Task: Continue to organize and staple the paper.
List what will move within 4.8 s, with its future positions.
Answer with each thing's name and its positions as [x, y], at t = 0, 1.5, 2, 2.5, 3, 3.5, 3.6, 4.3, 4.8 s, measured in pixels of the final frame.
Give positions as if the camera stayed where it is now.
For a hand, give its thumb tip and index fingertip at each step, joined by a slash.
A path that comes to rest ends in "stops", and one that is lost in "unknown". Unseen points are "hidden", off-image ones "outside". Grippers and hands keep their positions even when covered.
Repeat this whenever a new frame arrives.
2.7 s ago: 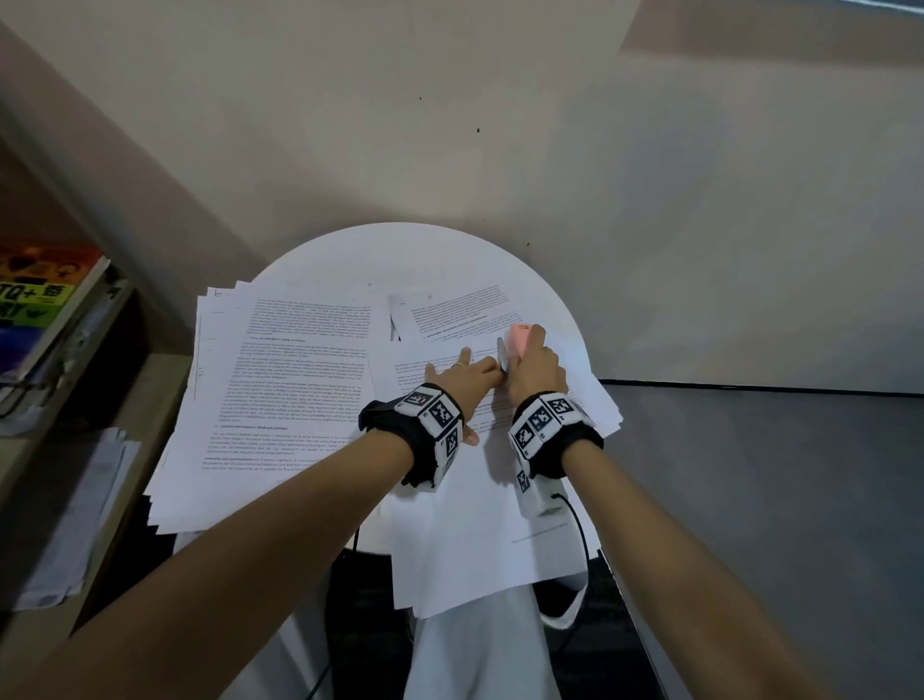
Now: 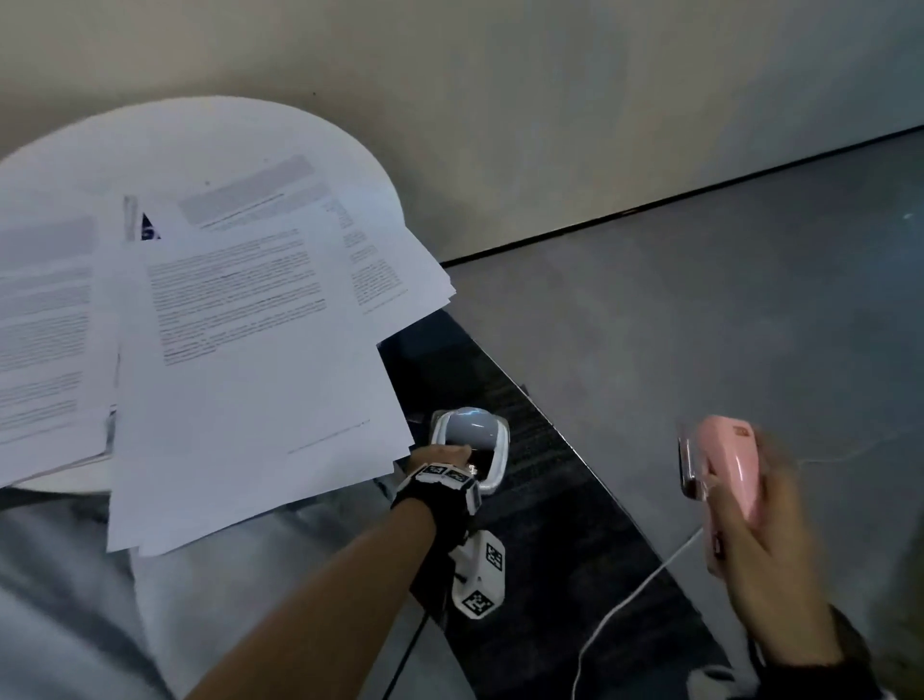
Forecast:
pink stapler: [729, 483] [295, 289] [314, 279] [322, 281] [326, 270] [269, 153] [263, 151] [274, 158] [272, 156]
paper set with half-printed top page: [253, 375] [308, 359] [298, 349] [307, 350] [297, 343] [236, 258] [231, 253] [238, 282] [238, 281]
left hand: [464, 441]/[458, 441] [205, 345]/[127, 304] [147, 283]/[145, 258] [158, 311]/[135, 259] [105, 272]/[122, 256] outside outside outside outside
right hand: [701, 472]/[732, 424] [275, 340]/[315, 287] [291, 326]/[309, 314] [292, 326]/[320, 306] [293, 315]/[328, 292] [213, 218]/[242, 217] [205, 219]/[231, 213] [222, 230]/[250, 231] [218, 225]/[243, 222]

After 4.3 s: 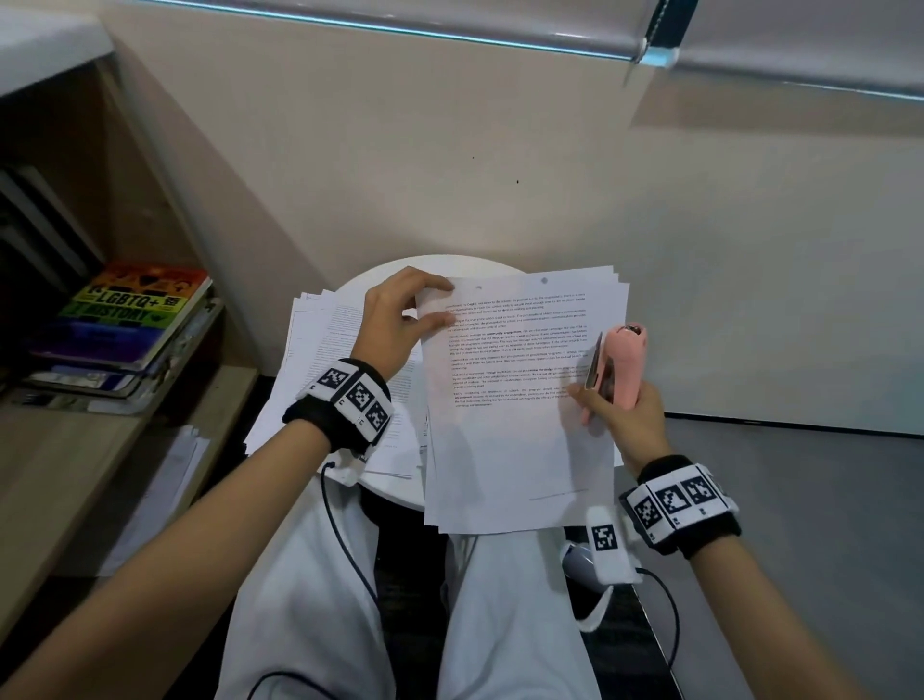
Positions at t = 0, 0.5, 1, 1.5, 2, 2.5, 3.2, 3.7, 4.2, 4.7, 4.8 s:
pink stapler: [624, 367] [625, 367] [625, 361] [643, 311] [654, 301] [603, 317] [628, 297] [628, 295] [620, 282] [618, 291] [615, 300]
paper set with half-printed top page: [520, 400] [522, 400] [515, 390] [514, 328] [507, 331] [500, 319] [511, 311] [503, 325] [512, 298] [514, 288] [504, 316]
left hand: [457, 312]/[449, 289] [454, 334]/[442, 295] [440, 305]/[450, 307] [479, 251]/[459, 228] [468, 256]/[449, 246] [486, 271]/[428, 202] [491, 261]/[470, 214] [457, 250]/[463, 207] [464, 228]/[454, 205] [489, 252]/[450, 222] [496, 266]/[462, 231]
right hand: [572, 387]/[589, 394] [573, 385]/[588, 389] [569, 382]/[581, 383] [574, 341]/[588, 332] [577, 330]/[591, 324] [544, 346]/[574, 308] [564, 321]/[586, 295] [569, 317]/[585, 319] [557, 310]/[572, 295] [558, 315]/[591, 279] [556, 324]/[587, 292]

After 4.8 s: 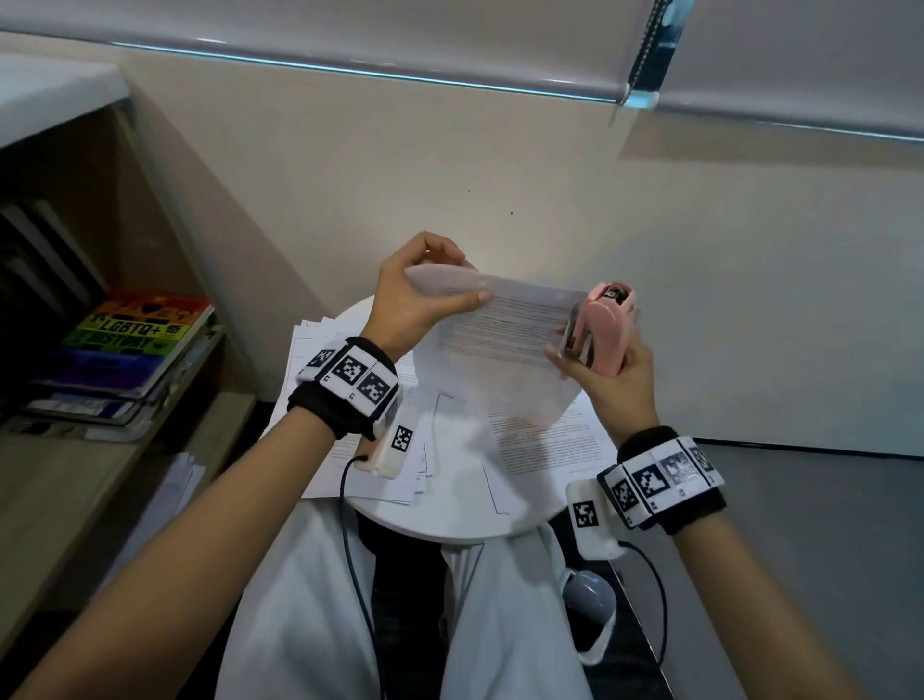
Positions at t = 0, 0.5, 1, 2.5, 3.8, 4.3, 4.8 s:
pink stapler: [606, 328] [628, 291] [521, 165] [486, 156] [632, 405] [586, 403] [485, 437]
paper set with half-printed top page: [500, 343] [499, 337] [452, 312] [504, 350] [542, 400] [520, 394] [520, 394]
paper set with fully printed top page: [316, 346] [316, 346] [316, 346] [316, 346] [316, 346] [370, 398] [363, 399]
left hand: [491, 296]/[458, 264] [464, 276]/[459, 275] [472, 254]/[451, 271] [461, 254]/[447, 278] [496, 384]/[483, 324] [357, 412]/[300, 392] [356, 418]/[291, 391]
right hand: [550, 351]/[579, 320] [571, 305]/[590, 292] [494, 139]/[492, 154] [448, 145]/[451, 173] [618, 389]/[594, 393] [565, 401]/[578, 413] [465, 434]/[471, 443]

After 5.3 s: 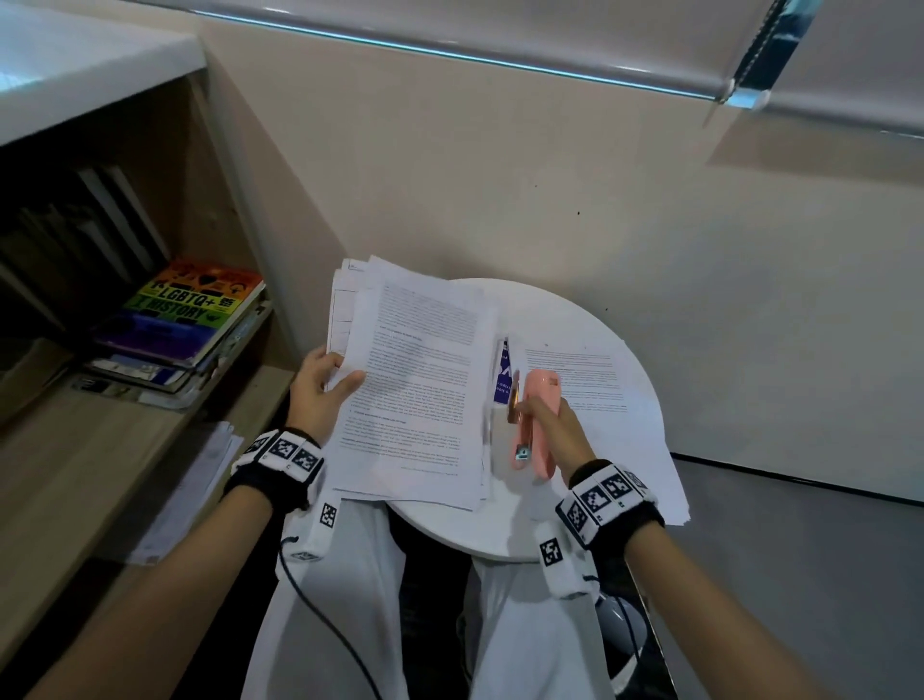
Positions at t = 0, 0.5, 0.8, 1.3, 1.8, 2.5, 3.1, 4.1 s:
pink stapler: [539, 420] [574, 400] [695, 362] [554, 411] [511, 395] [506, 370] [614, 418] [600, 360]
paper set with fully printed top page: [414, 382] [469, 412] [549, 438] [544, 492] [536, 500] [538, 498] [565, 488] [566, 500]
left hand: [368, 372]/[360, 366] [424, 370]/[414, 322] [504, 418]/[506, 392] [516, 476]/[485, 421] [519, 483]/[492, 408] [511, 486]/[496, 409] [556, 479]/[544, 400] [569, 504]/[575, 417]
right hand: [522, 404]/[523, 411] [555, 384]/[555, 397] [659, 345]/[660, 349] [545, 407]/[549, 412] [502, 392]/[517, 378] [494, 372]/[511, 357] [601, 412]/[620, 402] [591, 358]/[606, 355]

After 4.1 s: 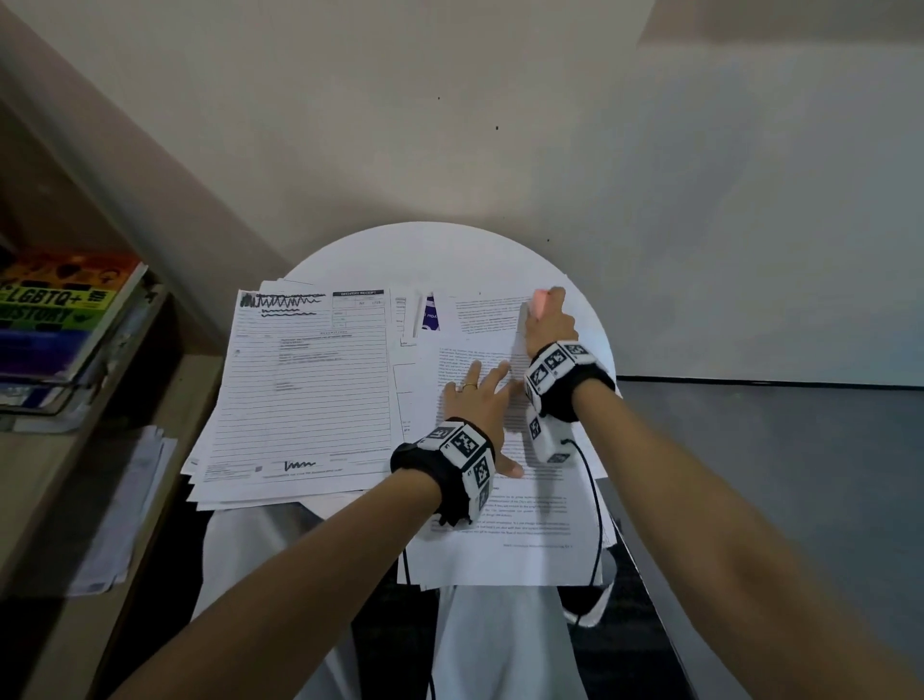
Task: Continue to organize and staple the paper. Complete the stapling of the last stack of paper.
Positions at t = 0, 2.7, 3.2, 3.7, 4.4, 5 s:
pink stapler: [539, 305] outside [650, 434] [560, 398] [569, 413] [582, 392]
paper set with fully printed top page: [513, 469] [467, 444] [494, 445] [486, 444] [490, 449] [489, 432]
left hand: [516, 472]/[516, 374] [667, 613]/[659, 613] [480, 443]/[422, 405] [452, 467]/[395, 408] [445, 401]/[412, 376] [427, 347]/[437, 344]
right hand: [527, 304]/[545, 297] outside [613, 469]/[630, 457] [531, 427]/[568, 405] [535, 442]/[575, 414] [541, 419]/[559, 413]

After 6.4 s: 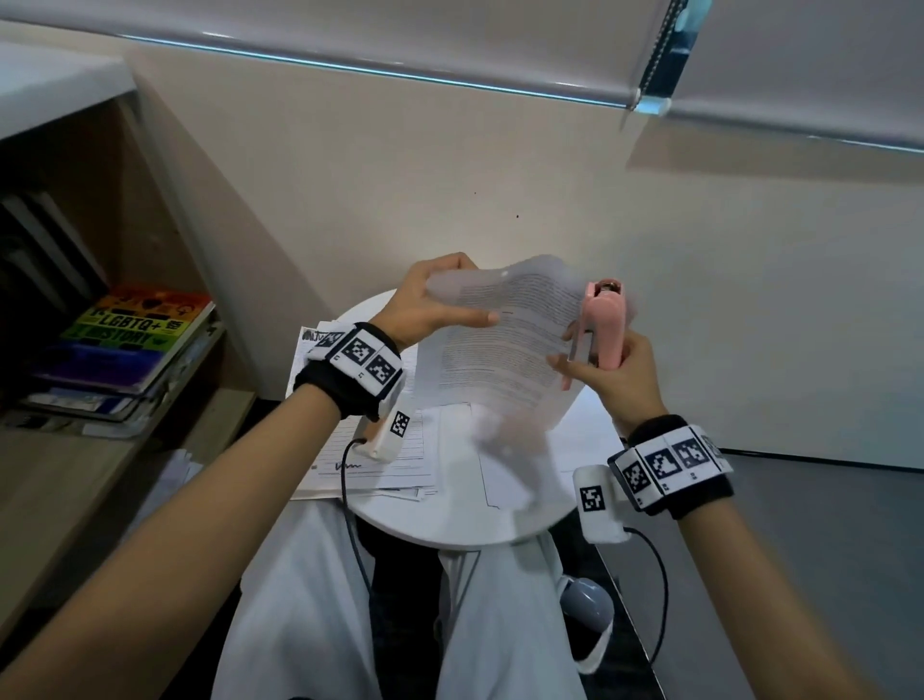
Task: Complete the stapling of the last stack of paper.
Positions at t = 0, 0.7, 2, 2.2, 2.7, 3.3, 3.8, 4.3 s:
pink stapler: [602, 326] [599, 304] [490, 177] [485, 180] [481, 184] [710, 201] [618, 433] [578, 407]
paper set with fully printed top page: [505, 342] [504, 328] [552, 287] [563, 290] [550, 277] [539, 378] [529, 421] [525, 423]
left hand: [494, 321]/[475, 294] [467, 292]/[457, 274] [448, 278]/[451, 264] [452, 278]/[457, 265] [465, 290]/[461, 274] [479, 364]/[470, 346] [502, 413]/[458, 386] [405, 386]/[355, 360]
right hand: [545, 359]/[567, 346] [546, 336]/[573, 300] [458, 136]/[464, 167] [451, 139]/[453, 180] [443, 156]/[453, 183] [694, 155]/[690, 165] [600, 415]/[603, 429] [554, 391]/[563, 406]

